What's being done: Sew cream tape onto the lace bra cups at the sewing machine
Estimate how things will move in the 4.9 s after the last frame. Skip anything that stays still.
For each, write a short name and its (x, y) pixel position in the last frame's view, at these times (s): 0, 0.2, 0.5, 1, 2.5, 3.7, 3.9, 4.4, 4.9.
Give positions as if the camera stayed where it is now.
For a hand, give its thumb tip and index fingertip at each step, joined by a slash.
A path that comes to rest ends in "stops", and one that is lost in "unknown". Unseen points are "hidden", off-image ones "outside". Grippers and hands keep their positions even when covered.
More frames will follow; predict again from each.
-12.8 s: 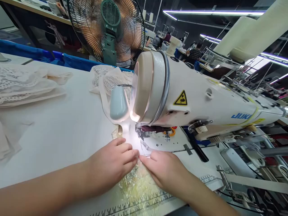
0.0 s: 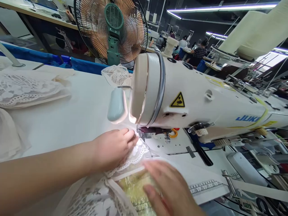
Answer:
cream lace bra piece: (106, 183) (105, 189) (107, 187) (105, 177) (104, 158) (115, 157) (118, 161) (119, 157) (119, 154)
cream tape strip: (198, 171) (199, 174) (199, 173) (197, 170) (200, 173) (198, 177) (197, 175) stops
left hand: (127, 154)/(136, 140) (127, 161)/(137, 152) (130, 177)/(140, 155) (134, 154)/(138, 161) (127, 133)/(131, 135) (116, 151)/(129, 142) (118, 148)/(130, 140) (122, 142)/(131, 137) (124, 135)/(128, 136)
right hand: (140, 188)/(134, 167) (147, 182)/(144, 167) (142, 191)/(142, 170) (130, 180)/(136, 156) (131, 169)/(133, 155) (137, 176)/(134, 158) (138, 173)/(136, 155) (138, 167)/(137, 151) (139, 159)/(137, 145)

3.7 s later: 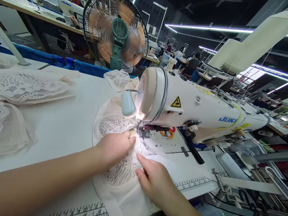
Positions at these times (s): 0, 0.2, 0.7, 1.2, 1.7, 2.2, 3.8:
cream lace bra piece: (118, 153) (120, 157) (121, 153) (121, 150) (123, 147) (125, 147) (134, 140)
cream tape strip: (191, 169) (191, 168) (192, 167) (191, 166) (192, 166) (196, 166) (198, 165)
left hand: (119, 147)/(130, 140) (121, 144)/(131, 139) (125, 140)/(132, 136) (127, 133)/(130, 134) (124, 128)/(128, 130) (124, 149)/(129, 137) (138, 134)/(135, 137)
right hand: (138, 170)/(135, 155) (139, 167)/(137, 152) (139, 162)/(137, 148) (139, 155)/(137, 143) (152, 168)/(139, 154) (154, 167)/(139, 146) (159, 179)/(145, 167)

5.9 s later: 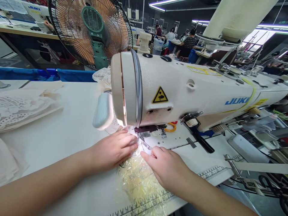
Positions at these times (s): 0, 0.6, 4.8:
cream lace bra piece: (115, 123) (105, 102) outside
cream tape strip: (202, 160) (204, 162) (230, 193)
left hand: (132, 151)/(139, 148) (124, 137)/(132, 135) outside/(95, 198)
right hand: (158, 167)/(143, 158) (157, 171)/(141, 157) outside/(165, 215)

